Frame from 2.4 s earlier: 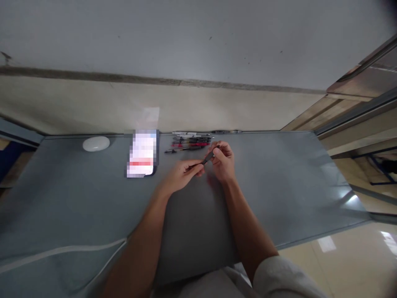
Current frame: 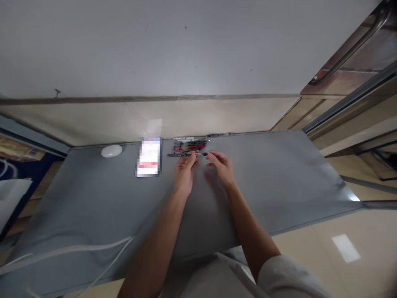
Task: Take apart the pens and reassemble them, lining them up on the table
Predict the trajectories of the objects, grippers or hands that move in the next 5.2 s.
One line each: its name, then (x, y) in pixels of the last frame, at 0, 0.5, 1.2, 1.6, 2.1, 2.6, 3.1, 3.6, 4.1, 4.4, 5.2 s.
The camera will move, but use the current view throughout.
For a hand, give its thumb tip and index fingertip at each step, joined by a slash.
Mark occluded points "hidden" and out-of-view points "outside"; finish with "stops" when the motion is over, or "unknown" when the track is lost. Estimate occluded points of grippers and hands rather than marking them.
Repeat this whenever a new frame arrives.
left hand: (195, 156)/(194, 155) (193, 165)/(194, 157) (197, 172)/(195, 157) (197, 172)/(195, 157) (197, 172)/(195, 157) (197, 172)/(195, 157) (197, 172)/(195, 158) (197, 172)/(195, 158) (197, 172)/(195, 158) (197, 172)/(195, 158) (194, 165)/(195, 155)
right hand: (210, 155)/(208, 153) (229, 145)/(225, 146) (233, 148)/(227, 157) (232, 147)/(227, 154) (231, 147)/(227, 155) (234, 147)/(227, 155) (230, 147)/(226, 156) (230, 146)/(224, 156) (228, 146)/(224, 155) (233, 146)/(223, 155) (228, 147)/(217, 157)

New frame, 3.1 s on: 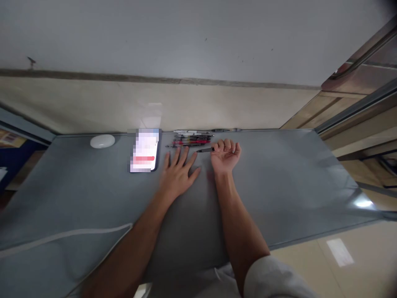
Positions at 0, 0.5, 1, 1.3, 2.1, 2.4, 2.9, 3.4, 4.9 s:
dark grey click pen: (214, 149) (212, 149) (210, 150) (212, 149) (209, 154) (210, 154) (203, 159) (217, 140) (226, 133)
left hand: (199, 170)/(197, 154) (199, 170)/(197, 154) (199, 170)/(197, 154) (199, 170)/(197, 154) (196, 162)/(197, 151) (195, 162)/(196, 157) (195, 165)/(198, 159) stops
right hand: (238, 143)/(233, 153) (238, 142)/(231, 153) (236, 142)/(230, 153) (241, 142)/(229, 152) (236, 143)/(224, 153) (232, 141)/(222, 147) (206, 164)/(197, 159) (222, 141)/(217, 140) (207, 161)/(206, 152)

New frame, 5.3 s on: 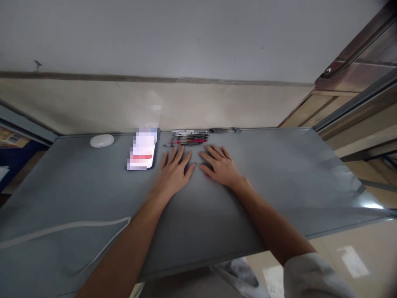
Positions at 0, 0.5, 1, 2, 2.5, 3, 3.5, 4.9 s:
clear and black pen: (181, 145) (181, 145) (189, 145) (193, 157) (200, 153) (202, 158) (201, 161) (201, 162)
left hand: (193, 166)/(191, 152) (190, 156)/(190, 146) (187, 147)/(188, 144) (196, 151)/(199, 153) (206, 152)/(206, 158) (205, 156)/(205, 154) (204, 159)/(205, 163) (204, 161)/(207, 164)
right hand: (202, 167)/(200, 153) (203, 162)/(201, 153) (205, 158)/(200, 151) (210, 144)/(210, 141) (213, 135)/(215, 135) (212, 138)/(216, 138) (210, 140)/(213, 139) (211, 141)/(211, 138)

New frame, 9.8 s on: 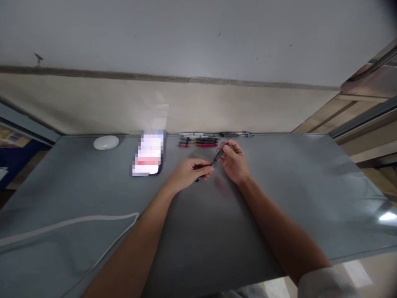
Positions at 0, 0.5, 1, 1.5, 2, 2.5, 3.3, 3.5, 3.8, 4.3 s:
clear and black pen: (209, 167) (209, 167) (210, 166) (209, 166) (212, 169) (211, 168) (208, 173) (205, 174) (203, 176) (201, 171)
dark upper pen barrel: hidden hidden hidden hidden hidden hidden (223, 148) (228, 141) (232, 137) (223, 144)
black ink refill: hidden hidden hidden hidden hidden hidden hidden (215, 159) (208, 157) (204, 153)
left hand: (214, 169)/(214, 173) (214, 168)/(213, 168) (214, 167)/(215, 168) (213, 167)/(214, 171) (216, 168)/(219, 176) (217, 170)/(217, 172) (213, 171)/(219, 165) (212, 170)/(216, 168) (208, 168)/(210, 162) (205, 163)/(207, 158)
right hand: (224, 148)/(228, 145) (224, 147)/(228, 145) (226, 147)/(229, 144) (225, 150)/(227, 146) (226, 149)/(226, 145) (225, 148)/(227, 145) (229, 141)/(230, 136) (237, 133)/(238, 130) (240, 127)/(240, 124) (221, 143)/(218, 143)

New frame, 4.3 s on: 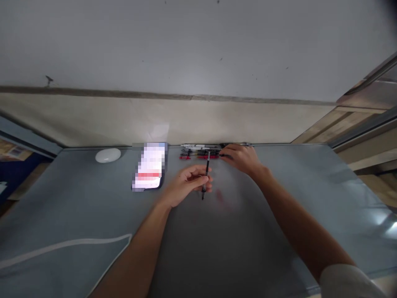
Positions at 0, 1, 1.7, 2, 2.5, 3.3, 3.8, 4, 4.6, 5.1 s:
clear and black pen: (204, 185) (206, 185) (210, 187) (207, 190) (201, 173) (200, 168) (201, 169) stops
black ink refill: (207, 167) (213, 168) (221, 173) (229, 165) (227, 167) (227, 165) (226, 165) (226, 166) (224, 167) (221, 166)
left hand: (208, 178)/(210, 171) (213, 179)/(214, 171) (219, 183)/(220, 174) (217, 182)/(219, 178) (199, 166)/(201, 159) (199, 164)/(198, 155) (201, 165)/(199, 156) (206, 168)/(204, 159) (205, 165)/(202, 156) (201, 164)/(200, 155)
right hand: (223, 155)/(220, 155) (222, 168)/(221, 163) (227, 166)/(231, 162) (240, 158)/(243, 155) (234, 158)/(232, 154) (231, 156)/(229, 155) (230, 157)/(228, 156) (230, 157)/(228, 156) (228, 158)/(225, 156) (225, 157)/(222, 154)

